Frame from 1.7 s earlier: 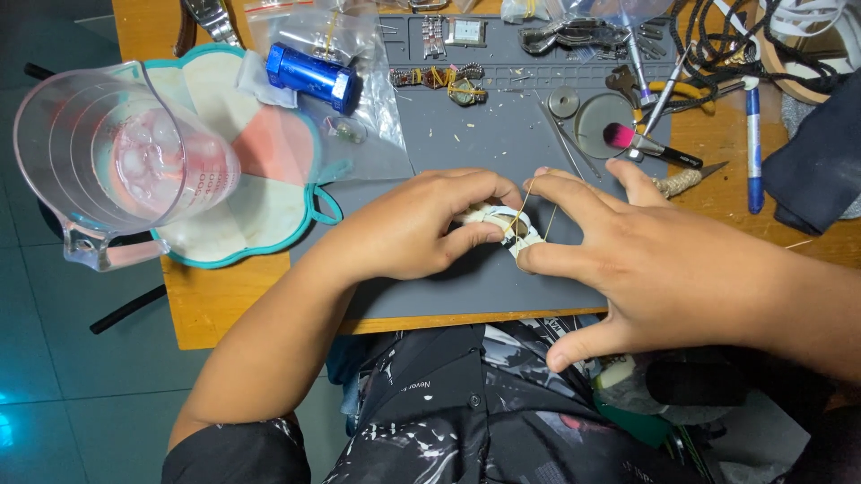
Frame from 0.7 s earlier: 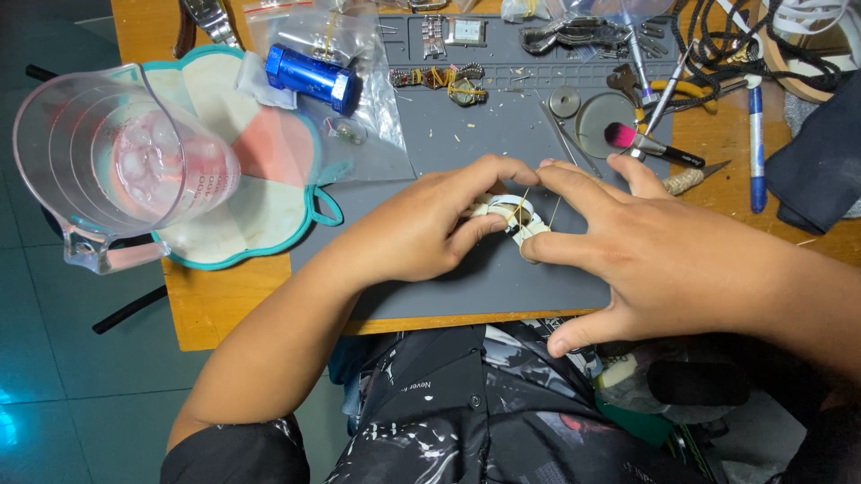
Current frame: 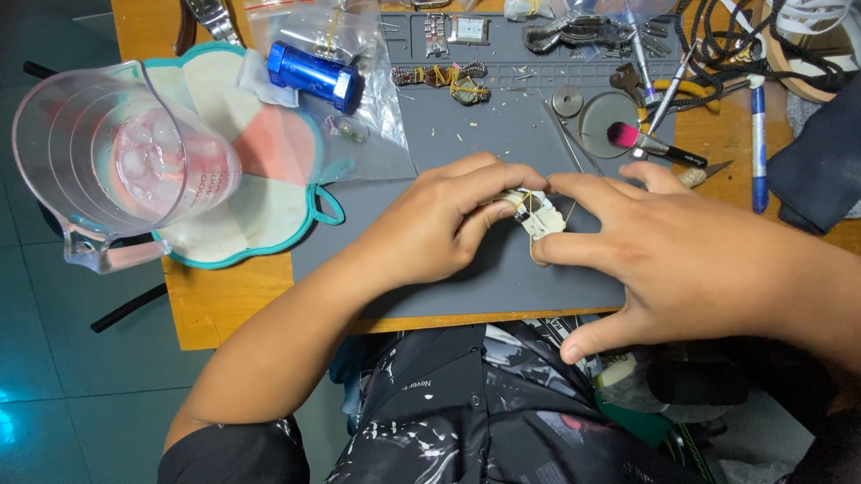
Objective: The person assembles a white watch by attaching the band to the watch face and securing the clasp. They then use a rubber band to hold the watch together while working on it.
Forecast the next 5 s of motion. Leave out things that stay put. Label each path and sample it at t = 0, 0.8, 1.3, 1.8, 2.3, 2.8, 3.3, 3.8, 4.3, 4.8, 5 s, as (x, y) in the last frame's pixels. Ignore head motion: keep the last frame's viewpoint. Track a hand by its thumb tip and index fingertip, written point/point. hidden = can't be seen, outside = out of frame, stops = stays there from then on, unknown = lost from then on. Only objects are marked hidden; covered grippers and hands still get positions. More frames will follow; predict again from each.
white wristwatch: (529, 212) (507, 170) (508, 184) (493, 231) (497, 244) (518, 229) (518, 225) (515, 206) (520, 228) (520, 207) (517, 189)
yellow rubber band: (531, 212) (507, 169) (502, 183) (511, 200) (525, 210) (548, 205) (546, 196) (538, 187) (531, 198) (525, 182) (526, 166)
left hand: (508, 204)/(543, 185) (490, 170)/(517, 132) (490, 187)/(525, 145) (477, 219)/(520, 192) (487, 231)/(517, 217) (499, 222)/(528, 179) (498, 217)/(516, 191) (496, 199)/(519, 172) (500, 219)/(528, 194) (503, 202)/(525, 177) (503, 184)/(522, 158)
right hand: (571, 361)/(544, 265) (504, 272)/(520, 199) (566, 213)/(567, 212) (548, 326)/(576, 244) (578, 321)/(578, 263) (561, 296)/(572, 260) (561, 274)/(569, 248) (557, 300)/(561, 264) (563, 315)/(554, 255) (690, 172)/(570, 190) (695, 182)/(541, 162)

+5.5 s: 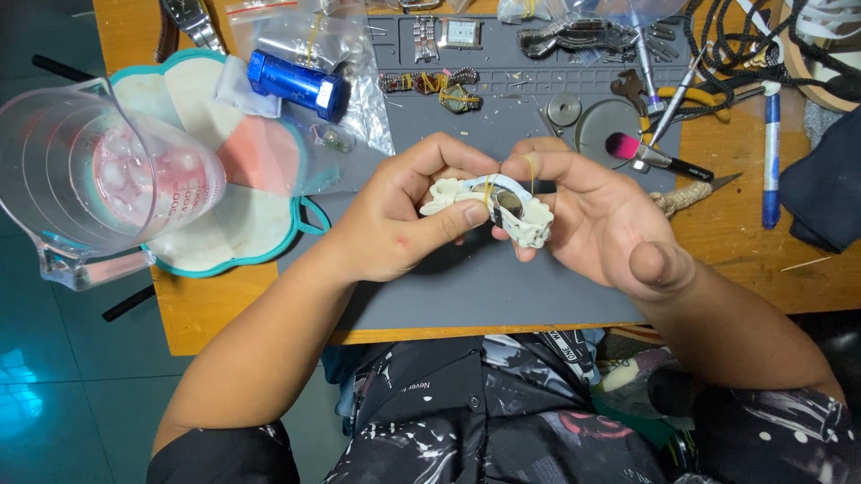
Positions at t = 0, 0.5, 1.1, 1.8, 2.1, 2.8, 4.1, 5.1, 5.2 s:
white wristwatch: (491, 206) (492, 207) (494, 194) (499, 208) (496, 212) (503, 212) (505, 192) (484, 181) (493, 182)
yellow rubber band: (504, 188) (503, 191) (497, 181) (499, 204) (493, 206) (490, 208) hidden (498, 179) (498, 177)
left hand: (485, 210)/(492, 175) (492, 221)/(491, 162) (492, 202)/(489, 173) (495, 213)/(489, 184) (492, 211)/(488, 185) (495, 217)/(488, 195) (493, 215)/(478, 193) (494, 189)/(498, 163) (494, 186)/(500, 169)
right hand: (647, 258)/(506, 168) (620, 274)/(507, 176) (640, 253)/(519, 162) (540, 241)/(526, 187) (548, 253)/(531, 193) (537, 245)/(533, 202) (487, 278)/(494, 212) (524, 219)/(496, 164) (534, 213)/(496, 166)

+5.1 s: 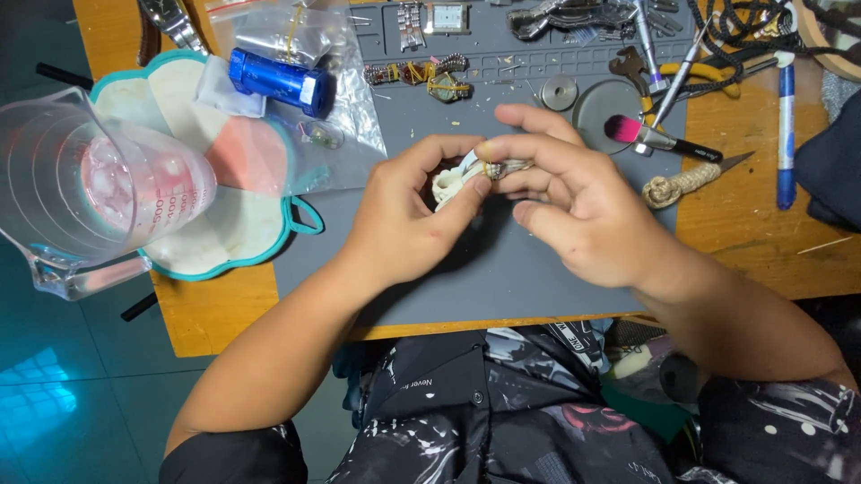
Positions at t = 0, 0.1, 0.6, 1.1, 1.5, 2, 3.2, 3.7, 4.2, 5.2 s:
white wristwatch: (474, 172) (483, 172) (475, 164) (484, 181) (476, 220) (468, 217) (532, 153) (521, 143) (523, 140) (525, 136)
yellow rubber band: (488, 169) (489, 167) (483, 156) (488, 175) (481, 210) (470, 208) (529, 158) (521, 163) (527, 172) (526, 172)
left hand: (484, 180)/(487, 152) (484, 176)/(490, 158) (477, 168)/(485, 140) (483, 188)/(496, 159) (477, 223)/(483, 124) (463, 217)/(477, 122) (513, 237)/(491, 145) (518, 214)/(489, 145) (514, 203)/(502, 164) (518, 199)/(508, 174)
right hand: (518, 210)/(485, 153) (529, 202)/(486, 155) (522, 220)/(480, 142) (514, 186)/(490, 164) (487, 270)/(468, 170) (478, 272)/(476, 191) (525, 200)/(583, 156) (525, 195)/(563, 127) (524, 199)/(539, 140) (522, 192)/(544, 170)

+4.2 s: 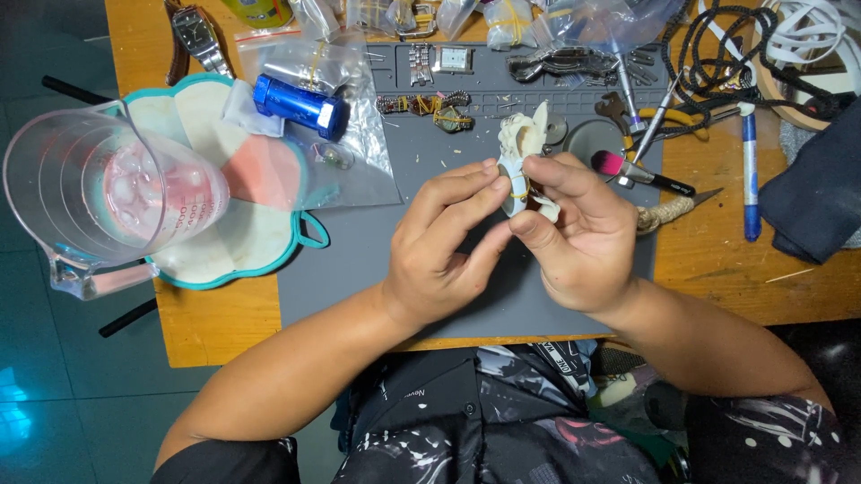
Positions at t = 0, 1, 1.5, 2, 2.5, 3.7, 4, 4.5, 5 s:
white wristwatch: (521, 168) (522, 165) (519, 169) (517, 168) (519, 170) (513, 165) (522, 192) (525, 212) (523, 196)
yellow rubber band: (523, 195) (523, 195) (518, 202) (516, 194) (513, 189) (504, 171) (517, 194) (521, 213) (519, 197)
left hand: (512, 222)/(503, 187) (515, 219)/(508, 196) (513, 226)/(506, 206) (513, 220)/(499, 205) (516, 217)/(503, 194) (500, 224)/(479, 175) (492, 249)/(479, 193) (489, 260)/(488, 206) (489, 251)/(488, 196)
right hand: (520, 219)/(534, 168) (519, 213)/(539, 194) (515, 214)/(534, 200) (514, 211)/(532, 196) (516, 203)/(525, 189) (494, 277)/(512, 174) (516, 243)/(570, 182) (507, 243)/(561, 199) (511, 232)/(550, 194)

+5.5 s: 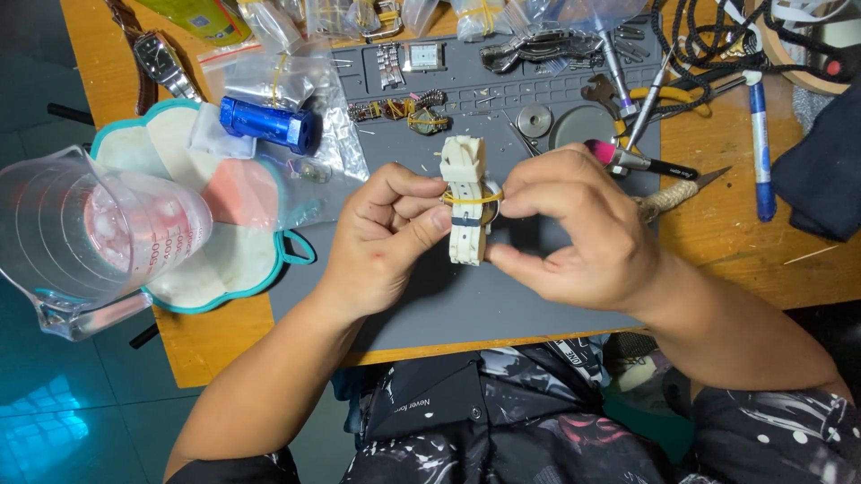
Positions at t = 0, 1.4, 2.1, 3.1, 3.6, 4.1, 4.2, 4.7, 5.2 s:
white wristwatch: (468, 200) (483, 224) (482, 216) (480, 219) (478, 212) stops
yellow rubber band: (470, 199) (484, 227) (484, 217) (483, 221) (480, 212) stops
left hand: (445, 218)/(436, 199) (457, 241)/(448, 220) (458, 235)/(449, 213) (456, 231)/(452, 207) (456, 222)/(450, 198) (455, 224)/(449, 203) (456, 225)/(451, 203) (460, 228)/(454, 204) (463, 228)/(446, 212)
right hand: (487, 237)/(513, 201) (499, 252)/(529, 223) (505, 243)/(535, 196) (505, 230)/(525, 211) (505, 222)/(525, 211) (505, 215)/(525, 208) (504, 219)/(527, 203) (510, 216)/(529, 215) (494, 225)/(503, 160)

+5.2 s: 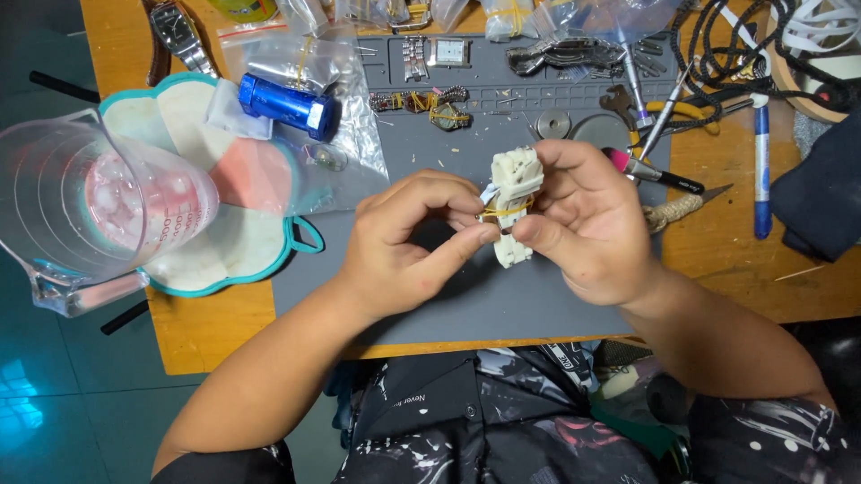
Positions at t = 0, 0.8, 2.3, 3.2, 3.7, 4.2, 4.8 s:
white wristwatch: (511, 206) (510, 201) (469, 190) (485, 251) (484, 251) (475, 339) (461, 315)
left hand: (494, 226)/(479, 208) (494, 232)/(478, 218) (467, 208)/(474, 202) (485, 272)/(486, 260) (485, 269)/(480, 259) (467, 357)/(465, 346) (463, 334)/(456, 331)
right hand: (518, 226)/(531, 162) (524, 219)/(520, 154) (646, 87)/(662, 2) unknown

